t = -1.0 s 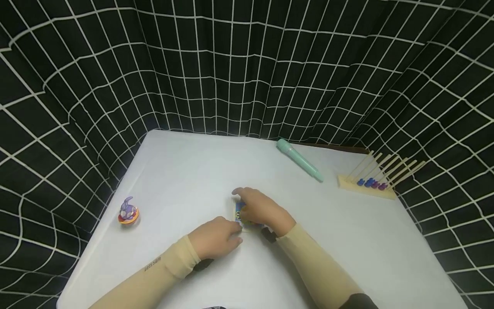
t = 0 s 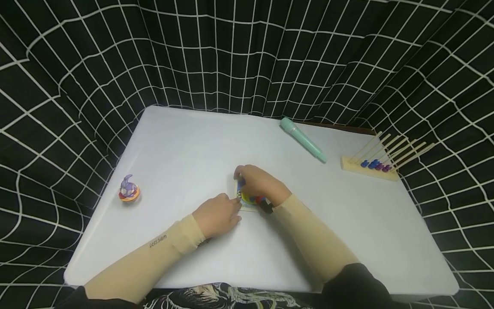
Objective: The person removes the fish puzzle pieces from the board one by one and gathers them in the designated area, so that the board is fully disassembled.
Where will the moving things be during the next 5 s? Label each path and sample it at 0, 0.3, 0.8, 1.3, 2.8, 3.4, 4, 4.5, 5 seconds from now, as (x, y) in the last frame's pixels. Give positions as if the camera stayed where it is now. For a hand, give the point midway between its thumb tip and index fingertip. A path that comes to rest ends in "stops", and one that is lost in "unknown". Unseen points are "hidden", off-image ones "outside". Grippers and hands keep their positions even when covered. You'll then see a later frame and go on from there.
blue corner puzzle piece: (241, 185) (241, 184) (241, 185) (276, 185) hidden hidden hidden hidden (278, 187)
yellow, red and blue fish-back puzzle piece: (252, 189) (252, 189) (252, 189) (252, 189) (249, 186) (250, 187) (249, 185) (251, 186) (267, 175)
right hand: (243, 185) (243, 185) (245, 183) (282, 179) (250, 188) (252, 186) (255, 184) (258, 185) (274, 174)

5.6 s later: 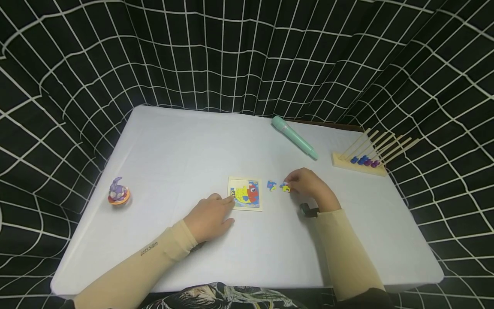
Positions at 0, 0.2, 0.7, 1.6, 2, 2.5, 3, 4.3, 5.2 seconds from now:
blue and red corner puzzle piece: (254, 185) (254, 185) (254, 185) (254, 186) (253, 188) (291, 184) (304, 194) stops
right hand: (293, 184) (293, 185) (278, 180) (255, 192) (255, 193) (298, 177) (311, 191) (240, 198) (240, 197)

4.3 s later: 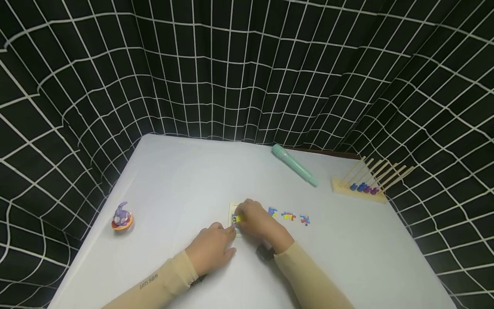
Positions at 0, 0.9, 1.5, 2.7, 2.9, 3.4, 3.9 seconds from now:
fish-tail puzzle piece: (236, 219) (236, 218) (266, 211) hidden hidden hidden hidden
right hand: (241, 221) (241, 220) (272, 211) (260, 217) (251, 219) stops

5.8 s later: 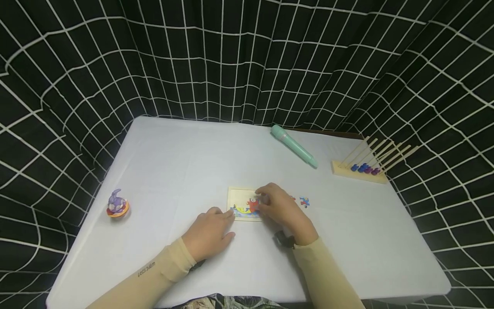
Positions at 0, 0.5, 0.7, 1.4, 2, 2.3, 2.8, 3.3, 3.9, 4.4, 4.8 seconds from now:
red fish-face puzzle piece: (253, 204) (253, 205) (253, 204) (270, 196) (300, 214) stops
light blue corner puzzle piece: (236, 213) (236, 213) (236, 213) (236, 213) (236, 213) (236, 213) (236, 213) (234, 210) (235, 210) (275, 217) (274, 223)
right hand: (262, 201) (256, 207) (257, 207) (277, 194) (309, 211) (308, 210) (258, 203) (240, 210) (243, 205) (283, 210) (283, 219)

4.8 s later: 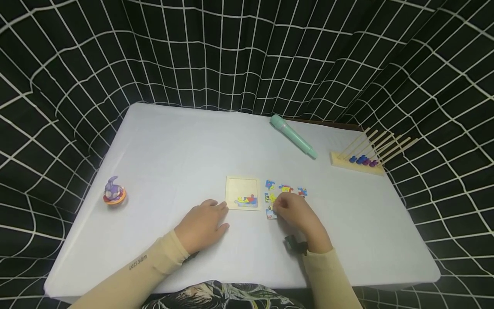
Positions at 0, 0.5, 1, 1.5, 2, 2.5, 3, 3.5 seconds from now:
yellow and blue fish-belly puzzle piece: (243, 202) (243, 202) (241, 202) (249, 199) (286, 208) (287, 216) hidden hidden
right hand: (281, 210) (252, 200) (246, 204) (256, 197) (292, 204) (294, 215) (261, 200) (259, 204)

